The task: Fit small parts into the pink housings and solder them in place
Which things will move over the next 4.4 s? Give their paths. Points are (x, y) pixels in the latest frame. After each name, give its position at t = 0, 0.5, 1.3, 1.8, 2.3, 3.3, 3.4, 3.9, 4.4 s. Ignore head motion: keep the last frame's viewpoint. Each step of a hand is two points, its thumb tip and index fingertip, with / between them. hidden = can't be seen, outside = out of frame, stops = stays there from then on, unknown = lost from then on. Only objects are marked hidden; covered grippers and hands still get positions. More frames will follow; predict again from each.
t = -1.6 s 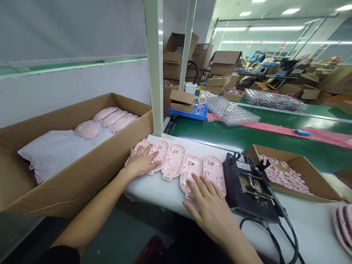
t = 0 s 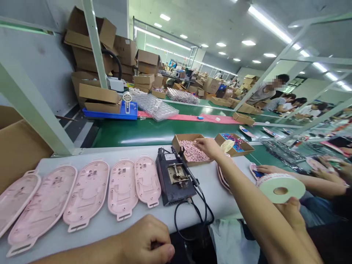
handful of small pink parts: (195, 144) (141, 241) (138, 213) (137, 215) (139, 222) hidden hidden hidden hidden
small pink plastic part: hidden hidden (146, 202) (146, 204) (140, 215) (152, 178) (146, 157) hidden hidden
left hand: (177, 245)/outside (149, 209)/(153, 231) (145, 193)/(149, 205) (147, 192)/(148, 209) (149, 191)/(149, 221) (148, 207)/(142, 220) (144, 207)/(136, 219) (122, 193)/(137, 182) (124, 194)/(135, 186)
right hand: (193, 142)/(194, 143) (139, 247)/(133, 238) (149, 199)/(144, 199) (153, 203)/(147, 206) (150, 213)/(138, 210) (156, 178)/(152, 176) (148, 167)/(143, 167) (141, 166)/(140, 169) (143, 166)/(143, 169)

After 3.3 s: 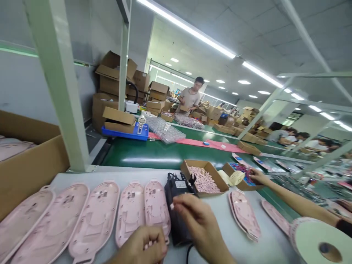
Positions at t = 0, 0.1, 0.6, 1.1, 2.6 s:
small pink plastic part: (172, 206) (167, 181) hidden hidden hidden
left hand: (174, 241)/(162, 258) (164, 241)/(154, 256) (135, 220)/(150, 208) (136, 221)/(147, 212) (146, 217)/(159, 201)
right hand: (178, 206)/(173, 204) (169, 193)/(163, 192) (154, 190)/(152, 192) (156, 190)/(155, 193) (161, 196)/(159, 195)

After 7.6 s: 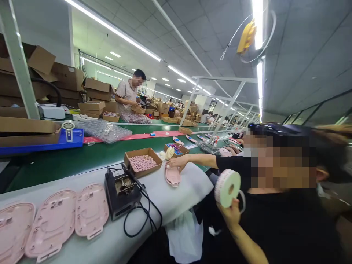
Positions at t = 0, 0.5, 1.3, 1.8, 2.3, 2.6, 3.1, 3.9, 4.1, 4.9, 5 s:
pink plastic housing: hidden hidden outside (58, 180) (47, 202) (55, 196) stops

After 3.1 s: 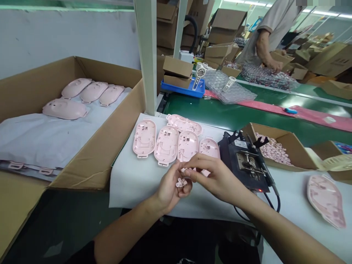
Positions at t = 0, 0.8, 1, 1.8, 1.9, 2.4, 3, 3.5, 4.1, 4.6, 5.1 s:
handful of small pink parts: (181, 182) (179, 183) hidden hidden hidden hidden hidden (193, 212) (208, 235) (192, 225) hidden
small pink plastic part: hidden (186, 173) (188, 170) (193, 178) (199, 182) (221, 218) (217, 210) (238, 249) hidden hidden hidden
left hand: (182, 159)/(191, 172) (183, 164)/(187, 182) (188, 172)/(188, 186) (187, 177)/(193, 185) (195, 181)/(198, 190) (218, 211)/(218, 223) (217, 206)/(214, 221) (198, 218)/(203, 208) (214, 233)/(215, 228) (203, 210)/(201, 203) (189, 177)/(192, 179)
right hand: (187, 174)/(181, 174) (189, 174)/(188, 173) (191, 171)/(190, 170) (201, 180)/(200, 180) (204, 187)/(203, 185) (221, 222)/(224, 213) (218, 215)/(220, 209) (236, 247)/(236, 249) (249, 220)/(245, 218) (203, 225)/(200, 212) (194, 149)/(190, 149)

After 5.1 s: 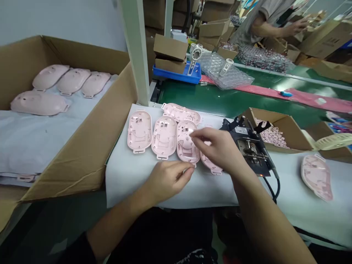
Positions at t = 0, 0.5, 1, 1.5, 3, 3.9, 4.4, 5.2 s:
small pink plastic part: hidden hidden hidden hidden (167, 143) hidden hidden (159, 125)
left hand: (190, 171)/(193, 172) (186, 171)/(189, 162) (186, 172)/(186, 164) (186, 173)/(187, 165) (156, 153)/(168, 148) (163, 161)/(163, 156) (162, 160)/(162, 155) (155, 127)/(154, 131)
right hand: (194, 141)/(190, 141) (184, 129)/(181, 130) (183, 129)/(181, 130) (183, 133)/(182, 134) (168, 146)/(166, 145) (163, 125)/(158, 127) (159, 127)/(157, 130) (164, 127)/(161, 128)

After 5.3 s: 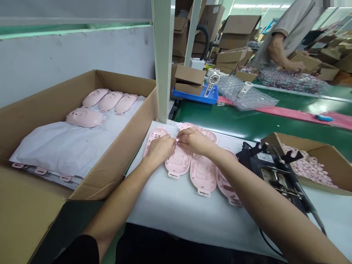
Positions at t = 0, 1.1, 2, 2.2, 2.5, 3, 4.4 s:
left hand: (174, 142)/(173, 146) (174, 147)/(180, 147) (147, 136)/(151, 135) (151, 140)/(152, 135) (148, 139)/(149, 136) (159, 145)/(155, 138) (157, 147)/(155, 141)
right hand: (181, 143)/(178, 144) (183, 138)/(177, 138) (149, 136)/(152, 134) (148, 135)/(151, 134) (152, 136)/(150, 136) (156, 139)/(152, 140) (158, 132)/(156, 134)

